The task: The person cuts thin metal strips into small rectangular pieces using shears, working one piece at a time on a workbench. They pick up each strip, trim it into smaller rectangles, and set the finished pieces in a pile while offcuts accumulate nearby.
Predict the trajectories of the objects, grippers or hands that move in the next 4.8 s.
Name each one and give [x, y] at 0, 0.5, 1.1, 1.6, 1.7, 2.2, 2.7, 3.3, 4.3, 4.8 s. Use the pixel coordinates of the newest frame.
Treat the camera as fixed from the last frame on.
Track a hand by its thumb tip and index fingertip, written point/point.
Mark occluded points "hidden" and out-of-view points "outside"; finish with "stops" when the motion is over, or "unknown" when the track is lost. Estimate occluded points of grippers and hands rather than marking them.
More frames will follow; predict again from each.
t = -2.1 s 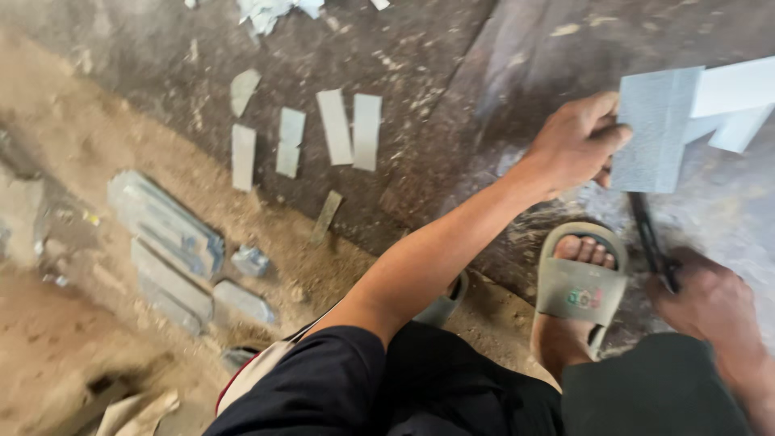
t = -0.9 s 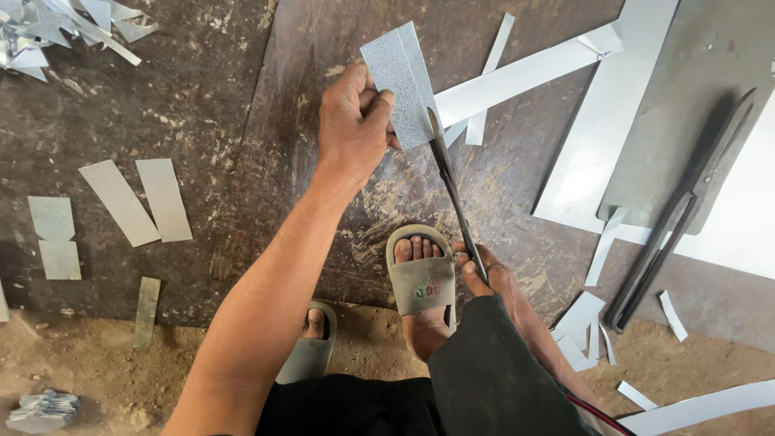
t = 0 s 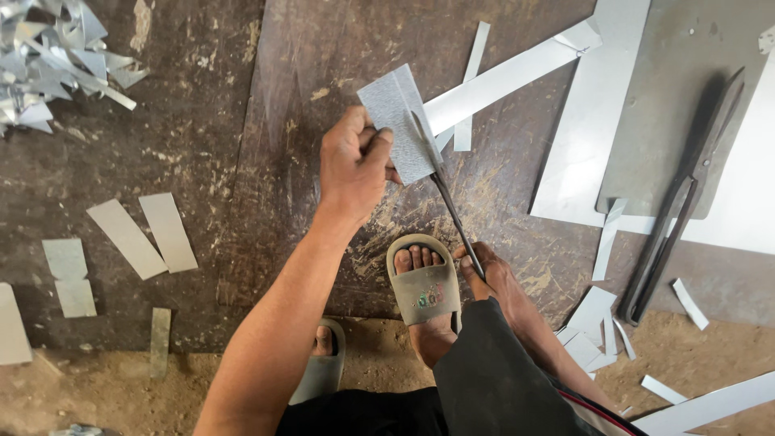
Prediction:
dark metal hand shears: [444, 194] [463, 191] [462, 178] [463, 218] [468, 222] [526, 254] stops
rectangular metal template piece: [394, 127] [399, 143] [411, 155] [334, 118] [338, 125] [217, 146] [62, 238] [203, 243] [383, 168] [404, 210]
long shiny metal strip: [511, 75] [511, 75] [511, 75] [511, 75] [511, 75] [511, 75] [511, 75] [490, 77] [468, 193] [468, 211]
small rectangular metal piece: hidden hidden hidden hidden hidden [223, 188] [133, 236] stops
thin narrow metal offcut: hidden hidden [426, 121] [442, 132] [442, 132] [458, 134] [443, 140] [453, 134] stops
left hand: [388, 130]/[391, 123] [389, 143]/[393, 134] [402, 152]/[406, 150] [332, 120]/[334, 99] [340, 129]/[334, 102] [221, 164]/[216, 148] [52, 240]/[47, 249] [195, 243]/[188, 251] [351, 165]/[351, 161] [365, 201]/[365, 207]
right hand: [466, 256]/[460, 260] [466, 255]/[462, 244] [460, 243]/[456, 237] [464, 264]/[496, 261] [466, 231]/[487, 211] [454, 167]/[459, 166] [457, 178]/[460, 174] [483, 93]/[502, 77] [464, 189]/[457, 195] [456, 206]/[461, 225]

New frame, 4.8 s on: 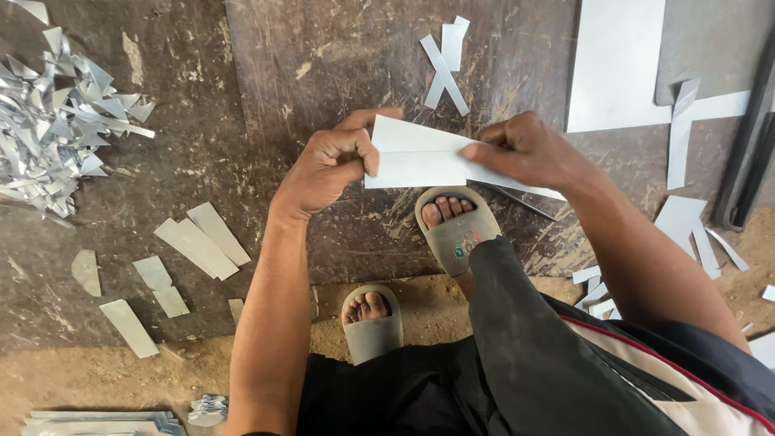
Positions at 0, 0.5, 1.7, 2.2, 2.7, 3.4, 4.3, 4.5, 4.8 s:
dark metal hand shears: [515, 200] [515, 200] [515, 200] [515, 200] [515, 200] [457, 155] [492, 160] [482, 139] [474, 127]
rectangular metal template piece: [415, 170] [391, 143] [386, 141] [387, 140] [389, 138] [288, 104] [361, 110] [383, 101] [392, 89]
long shiny metal strip: [466, 155] [446, 139] [440, 162] [442, 162] [444, 161] [373, 57] [406, 64] [447, 36] [466, 25]
left hand: [372, 170]/[370, 176] [369, 133]/[364, 115] [366, 140]/[344, 135] [363, 138]/[347, 135] [381, 133]/[375, 120] [278, 108]/[259, 99] [350, 112]/[336, 111] [373, 105]/[356, 103] [383, 93]/[364, 89]
right hand: [471, 152]/[484, 171] [432, 149]/[466, 149] [412, 177]/[415, 149] [411, 173]/[416, 156] [411, 173]/[418, 141] [512, 205]/[531, 209] [531, 217]/[527, 216] [508, 203]/[512, 213] [499, 193]/[496, 187]

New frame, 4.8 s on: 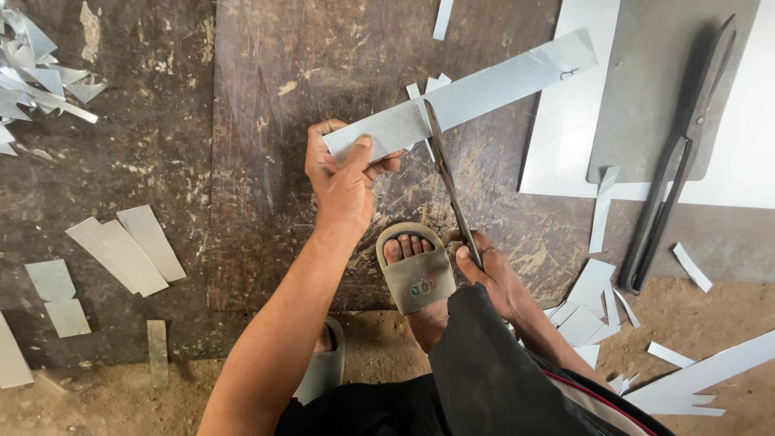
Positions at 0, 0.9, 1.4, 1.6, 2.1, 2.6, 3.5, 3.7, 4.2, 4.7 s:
dark metal hand shears: [452, 188] [451, 181] [447, 228] [380, 180] [380, 180] [380, 180] [431, 220] [436, 216] [434, 212] [434, 209]
rectangular metal template piece: [374, 134] [386, 144] [378, 178] [414, 226] [434, 210] [417, 203] [345, 146] [339, 137] [358, 126] [362, 127]
long shiny metal strip: [460, 99] [476, 114] [470, 105] stops
left hand: [366, 137]/[347, 129] [375, 146]/[355, 135] [368, 171]/[361, 148] [408, 221]/[411, 197] [427, 213]/[422, 192] [404, 206]/[402, 197] [338, 151]/[334, 147] [333, 143]/[329, 138] [354, 132]/[350, 129] [359, 132]/[355, 129]
right hand: [460, 246]/[454, 238] [458, 243]/[456, 250] [448, 254]/[469, 244] [439, 239]/[442, 217] [438, 219]/[435, 210] [440, 225]/[447, 207] [466, 278]/[494, 292] [468, 273]/[469, 284] [458, 269]/[450, 268] [458, 269]/[451, 267]

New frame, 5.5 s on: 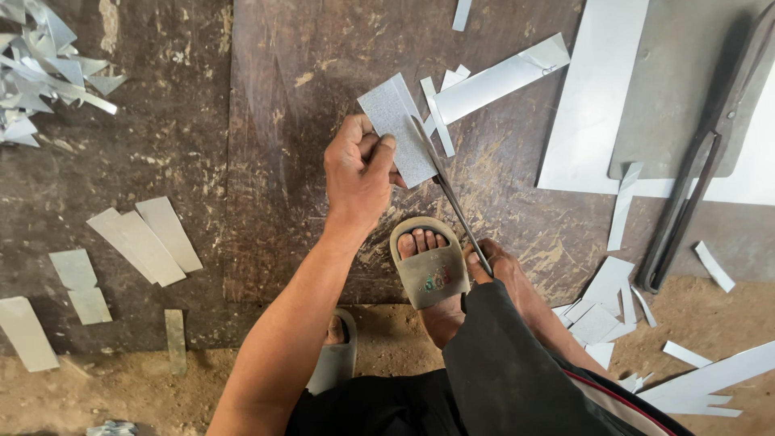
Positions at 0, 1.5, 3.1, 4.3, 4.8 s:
dark metal hand shears: [449, 194] [450, 203] [495, 243] stops
rectangular metal template piece: [396, 132] [385, 152] [85, 255] [392, 182] [390, 179]
long shiny metal strip: [500, 80] [500, 80] hidden [446, 203] [440, 201]
left hand: [392, 135]/[388, 132] [377, 158]/[378, 146] [76, 248]/[65, 239] [362, 177]/[346, 163] [362, 176]/[344, 166]
right hand: [472, 256]/[471, 262] [469, 250]/[490, 264] unknown

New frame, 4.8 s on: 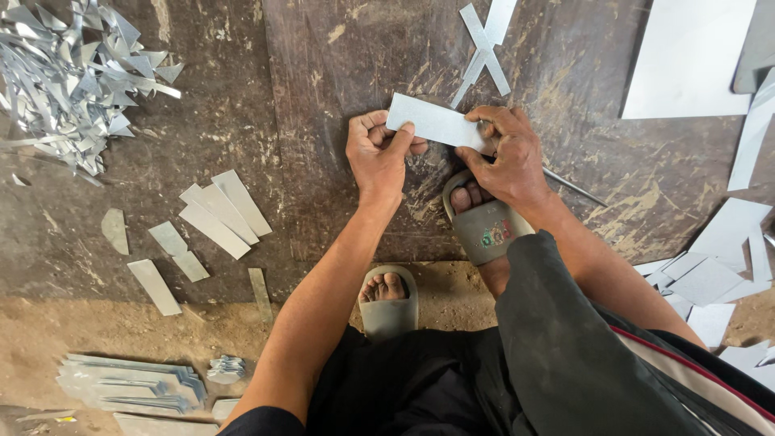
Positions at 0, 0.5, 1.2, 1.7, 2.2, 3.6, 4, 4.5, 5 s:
dark metal hand shears: [563, 182] [563, 182] [563, 182] [491, 149] [497, 147] [511, 93] [509, 81] [495, 117] [453, 99]
rectangular metal template piece: [436, 122] [436, 122] [435, 123] [351, 81] [362, 75] [415, 34] [430, 50] [440, 114] [472, 172]
long shiny metal strip: [484, 136] [484, 137] [483, 138] [408, 58] [410, 44] outside outside [492, 38] [492, 38]
left hand: [406, 123]/[388, 115] [405, 122]/[391, 117] [420, 114]/[412, 103] [337, 83]/[324, 77] [349, 77]/[335, 73] [400, 38]/[383, 34] [413, 54]/[396, 49] [426, 106]/[422, 84] [467, 160]/[476, 133]
right hand: [463, 154]/[472, 118] [462, 153]/[471, 118] [459, 155]/[468, 117] [545, 208]/[564, 205] [536, 216]/[560, 222] [528, 172]/[534, 190] [527, 166]/[528, 175] [521, 181]/[546, 161] [488, 180]/[487, 171]

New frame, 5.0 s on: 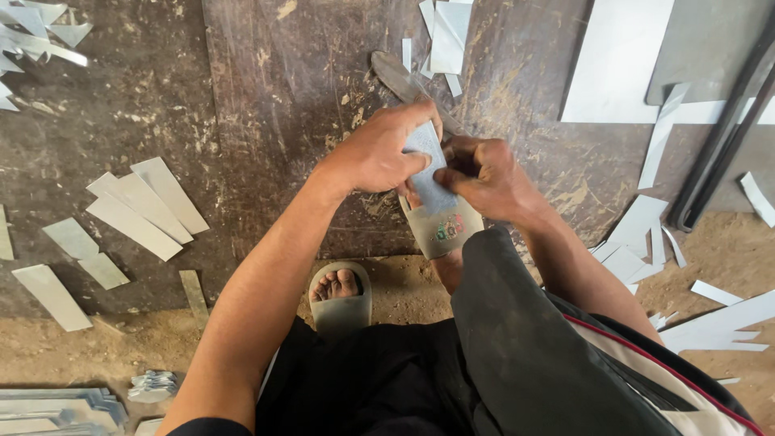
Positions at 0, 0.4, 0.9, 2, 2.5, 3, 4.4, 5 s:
dark metal hand shears: [418, 97] [418, 97] [418, 97] [451, 122] [452, 138] [452, 136] [452, 132] [455, 124]
rectangular metal template piece: [429, 167] [451, 146] [427, 137] [349, 38] [359, 31] [361, 30] [388, 59] [409, 84]
left hand: [425, 155]/[434, 128] [438, 149]/[433, 127] [410, 136]/[409, 133] [342, 40]/[338, 45] [351, 35]/[344, 40] [354, 36]/[345, 43] [382, 59]/[377, 62] [401, 83]/[394, 89]
right hand: [444, 176]/[442, 167] [459, 160]/[455, 148] [470, 170]/[480, 157] [490, 187]/[485, 192] [488, 202]/[477, 200] [488, 205]/[479, 199] [484, 199]/[484, 203] [482, 194]/[482, 196]

